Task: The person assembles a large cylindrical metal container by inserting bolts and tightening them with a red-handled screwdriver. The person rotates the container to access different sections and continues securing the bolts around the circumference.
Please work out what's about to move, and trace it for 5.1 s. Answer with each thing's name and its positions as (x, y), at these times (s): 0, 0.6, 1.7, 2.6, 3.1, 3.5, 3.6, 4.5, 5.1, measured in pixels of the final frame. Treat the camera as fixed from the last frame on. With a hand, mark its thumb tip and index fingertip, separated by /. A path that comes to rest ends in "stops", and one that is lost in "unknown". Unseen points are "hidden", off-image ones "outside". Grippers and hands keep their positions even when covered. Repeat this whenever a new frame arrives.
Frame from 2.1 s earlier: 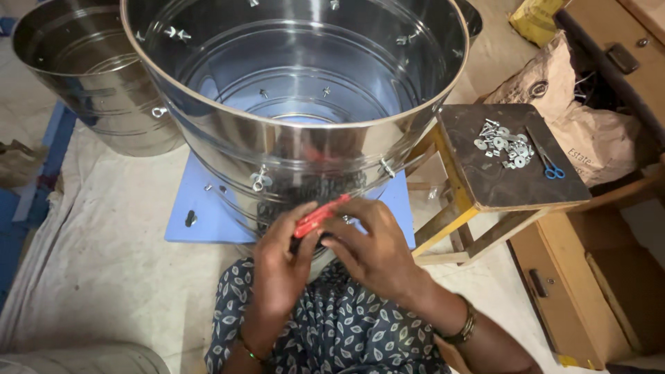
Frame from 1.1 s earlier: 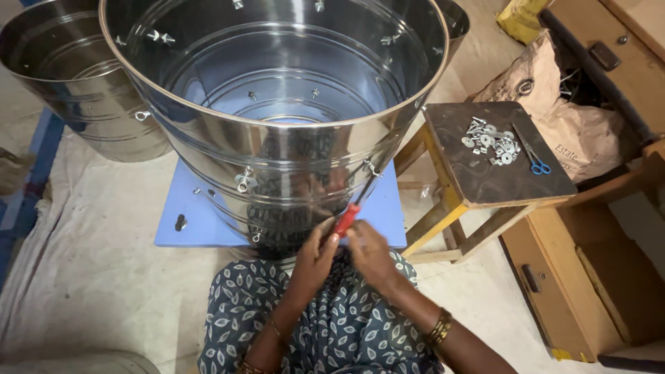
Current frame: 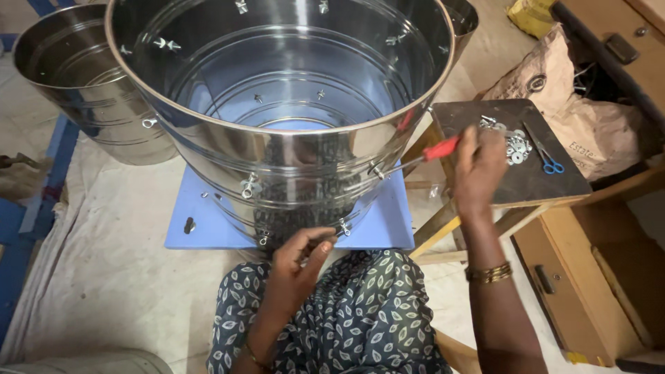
red-handled screwdriver: (428, 155) (359, 213) (310, 215) (398, 138) (391, 142) (397, 156) (399, 156) (501, 122) (570, 129)
left hand: (329, 244)/(333, 229) (367, 228)/(368, 218) (277, 236)/(256, 212) (427, 146)/(404, 118) (419, 151)/(396, 118) (383, 149)/(337, 140) (370, 158)/(328, 156) (365, 137)/(320, 158) (275, 93)/(240, 123)
right hand: (468, 131)/(467, 140) (368, 233)/(369, 226) (381, 207)/(372, 188) (355, 230)/(367, 198) (384, 161)/(417, 104) (382, 145)/(405, 116) (385, 138)/(401, 120) (504, 91)/(523, 78) (630, 97)/(623, 97)

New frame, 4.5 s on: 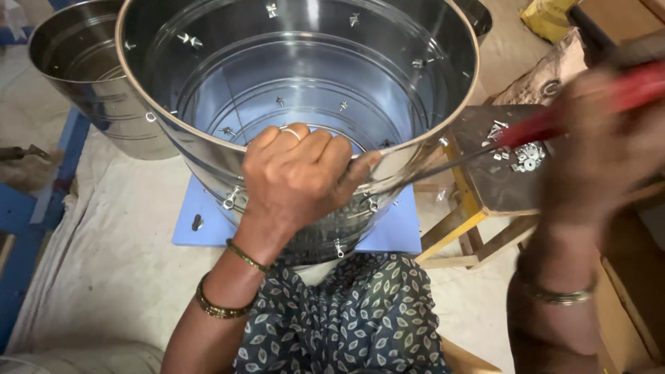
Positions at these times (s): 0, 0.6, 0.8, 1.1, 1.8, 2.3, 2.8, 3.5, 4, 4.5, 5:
large steel cylindrical container: (299, 118) (283, 119) (283, 121) (290, 123) (294, 119) (295, 119) (289, 124) stops
red-handled screwdriver: (519, 135) (592, 144) (538, 134) (520, 134) (526, 122) (477, 141) (399, 205) (456, 125) (398, 204) (398, 197) (426, 179)
left hand: (376, 148)/(329, 168) (284, 101)/(247, 130) (371, 139)/(333, 144) (382, 135)/(346, 149) (380, 126)/(348, 143) (383, 126)/(351, 143) (385, 133)/(352, 145) (384, 134)/(354, 142) (384, 133)/(351, 140) (381, 137)/(355, 141) (377, 134)/(352, 145)
right hand: (523, 104)/(544, 91) (659, 113)/(651, 112) (601, 111)/(640, 84) (570, 109)/(606, 85) (575, 90)/(597, 78) (509, 119)/(518, 116) (386, 225)/(398, 209) (477, 100)/(491, 105) (394, 220)/(393, 209) (386, 192)/(402, 184) (443, 165)/(431, 173)

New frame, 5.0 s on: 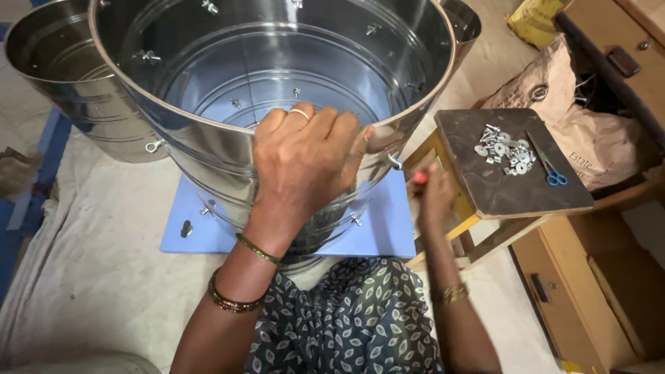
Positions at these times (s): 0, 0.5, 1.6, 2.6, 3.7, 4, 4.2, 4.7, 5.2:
large steel cylindrical container: (276, 114) (271, 121) (271, 111) (272, 127) (278, 103) (291, 93) (299, 104) (269, 124) (277, 123)
red-handled screwdriver: (419, 178) (368, 216) (443, 151) (372, 213) (396, 237) (388, 236) (396, 240) (544, 196) (492, 191)
left hand: (367, 128)/(341, 139) (367, 134)/(343, 139) (368, 133)/(345, 141) (373, 153)/(340, 150) (487, 89)/(453, 89) (449, 126)/(404, 117) (374, 140)/(329, 133) (344, 140)/(308, 137) (348, 144)/(307, 146)
right hand: (435, 164)/(424, 172) (336, 256)/(368, 222) (473, 133)/(464, 136) (357, 230)/(348, 238) (383, 247)/(375, 254) (374, 253)/(369, 254) (380, 254)/(375, 256) (556, 218)/(571, 206) (525, 204)/(527, 181)

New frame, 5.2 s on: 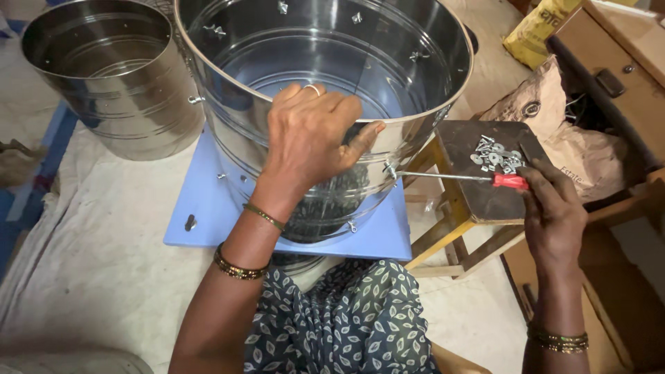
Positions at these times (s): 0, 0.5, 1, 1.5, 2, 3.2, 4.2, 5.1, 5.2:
large steel cylindrical container: (317, 106) (319, 106) (319, 106) (319, 106) (319, 106) (319, 106) (319, 106) (323, 98) (323, 94)
red-handled screwdriver: (495, 180) (450, 176) (340, 215) (408, 148) (423, 183) (371, 152) (450, 109) (437, 145) (439, 151)
left hand: (380, 125)/(345, 125) (340, 179)/(326, 156) (318, 240)/(313, 218) (377, 172)/(355, 114) (353, 241)/(351, 225) (344, 150)/(338, 117) (473, 84)/(476, 68) (354, 146)/(312, 130) (354, 151)/(312, 130)
right hand: (524, 190)/(526, 169) (470, 185)/(466, 169) (329, 229)/(326, 235) (409, 154)/(401, 132) (441, 192)/(443, 180) (392, 193)/(400, 169) (440, 143)/(423, 134) (439, 145)/(445, 136) (443, 148)/(448, 142)

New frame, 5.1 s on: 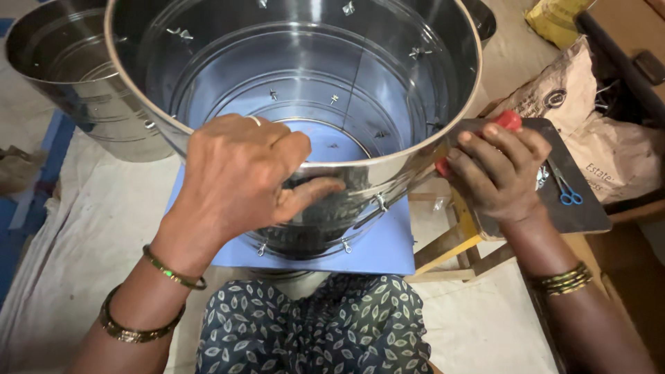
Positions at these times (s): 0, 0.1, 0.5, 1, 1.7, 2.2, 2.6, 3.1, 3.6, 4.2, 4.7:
large steel cylindrical container: (296, 123) (295, 118) (298, 122) (291, 121) (290, 129) (301, 110) (289, 102) (290, 131) (249, 145) (231, 148) (239, 149)
red-handled screwdriver: (445, 166) (447, 169) (395, 218) (370, 223) (351, 248) (389, 263) (399, 258) (430, 240) (505, 210) (442, 197) (435, 203)
left hand: (333, 186)/(278, 171) (332, 194)/(277, 172) (328, 202)/(290, 168) (336, 198)/(296, 168) (341, 197)/(304, 163) (447, 125)/(441, 124) (493, 96)/(460, 98) (332, 140)/(289, 155) (318, 146)/(275, 161) (316, 148)/(271, 162) (315, 156)/(282, 160)
right hand: (447, 165)/(453, 157) (453, 165)/(458, 160) (392, 229)/(401, 209) (362, 238)/(364, 234) (332, 265)/(342, 254) (369, 285)/(369, 287) (378, 273)/(378, 277) (421, 267)/(424, 247) (576, 228)/(560, 202) (550, 218)/(478, 176) (477, 208)/(458, 186)

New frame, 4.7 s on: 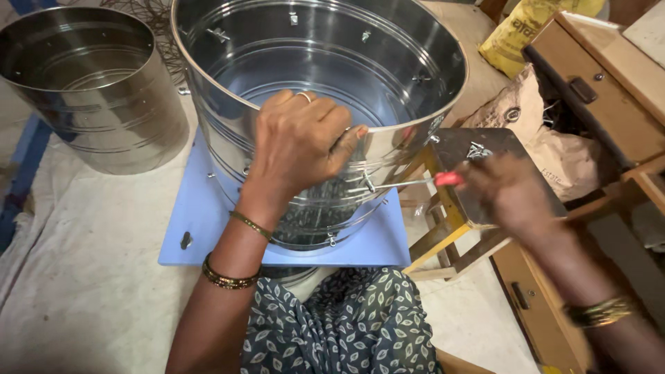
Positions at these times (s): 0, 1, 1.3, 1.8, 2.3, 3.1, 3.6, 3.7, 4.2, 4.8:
large steel cylindrical container: (314, 116) (346, 125) stops
red-handled screwdriver: (436, 181) (338, 200) (379, 138) (356, 199) (350, 168) (347, 202) (343, 184) (357, 174) (425, 166) hidden
left hand: (363, 127)/(336, 131) (308, 219)/(295, 191) (366, 179)/(347, 126) (336, 235)/(327, 215) (349, 189)/(329, 155) (326, 224)/(340, 216) (308, 194)/(291, 171) (328, 179)/(310, 153) (467, 201)/(455, 139) (403, 196)/(408, 176)
right hand: (470, 183)/(454, 166) (328, 222)/(329, 219) (379, 168)/(374, 138) (361, 217)/(360, 215) (360, 188)/(358, 155) (337, 251)/(342, 217) (395, 186)/(396, 171) (383, 199)/(386, 181) (337, 247)/(341, 209) (377, 212)/(348, 194)

